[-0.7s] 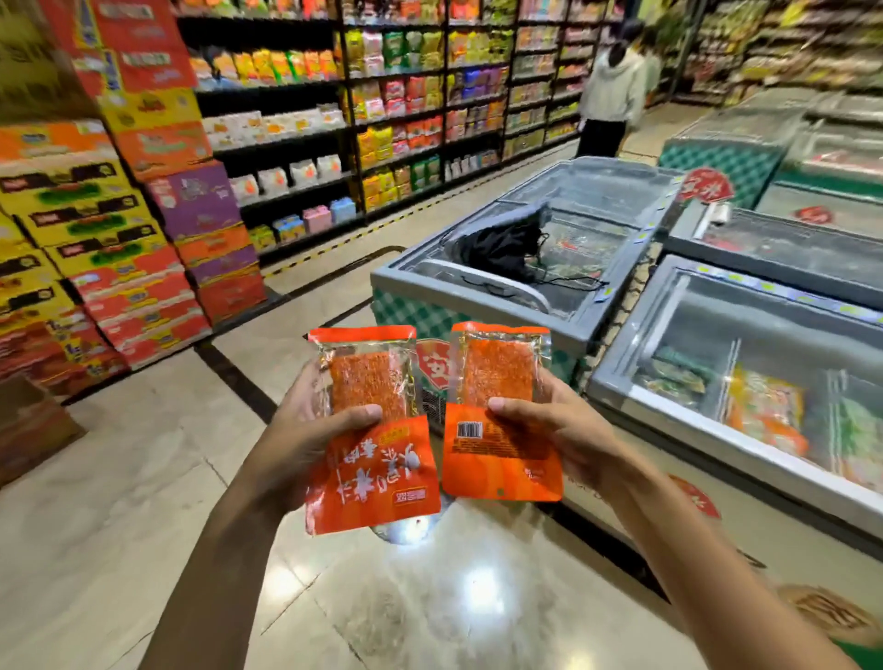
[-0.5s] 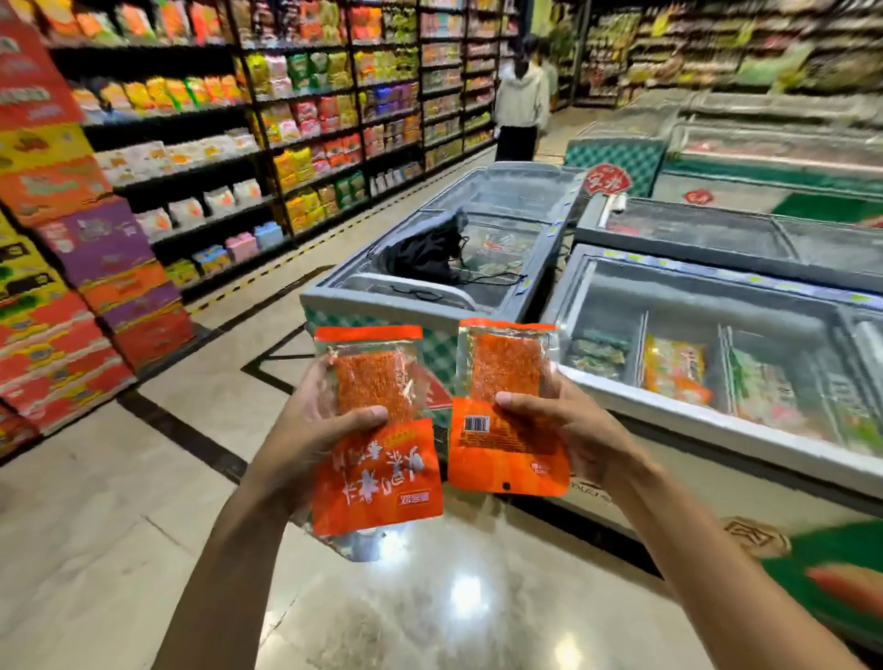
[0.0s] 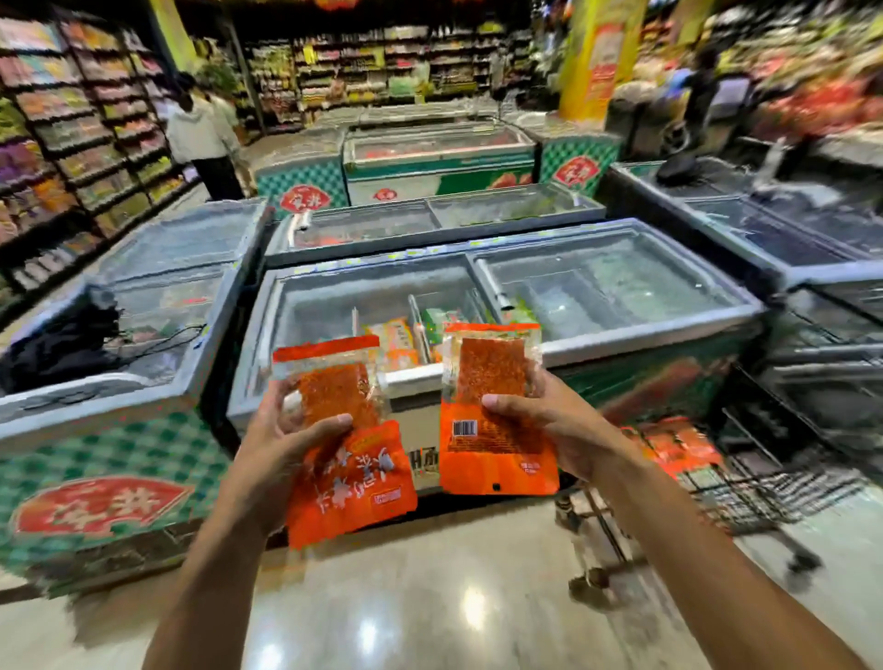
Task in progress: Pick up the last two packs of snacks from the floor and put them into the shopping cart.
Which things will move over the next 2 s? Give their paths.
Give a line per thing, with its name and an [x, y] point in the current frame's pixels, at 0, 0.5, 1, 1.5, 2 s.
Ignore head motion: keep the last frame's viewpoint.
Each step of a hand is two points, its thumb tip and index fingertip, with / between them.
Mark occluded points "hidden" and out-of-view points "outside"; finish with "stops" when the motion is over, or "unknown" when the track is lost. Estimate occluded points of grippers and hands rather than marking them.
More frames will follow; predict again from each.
orange snack pack: [342, 439] [652, 362] [726, 328] [719, 422] [700, 481]
orange snack pack: [495, 409] [772, 372] [807, 324] [765, 406] [729, 484]
left hand: [351, 432]/[329, 381] [670, 352]/[650, 322] [733, 322]/[709, 307] [723, 417]/[693, 406] [697, 481]/[685, 470]
right hand: [484, 407]/[483, 371] [776, 363]/[765, 346] [801, 317]/[794, 313] [761, 405]/[752, 400] [722, 482]/[726, 482]

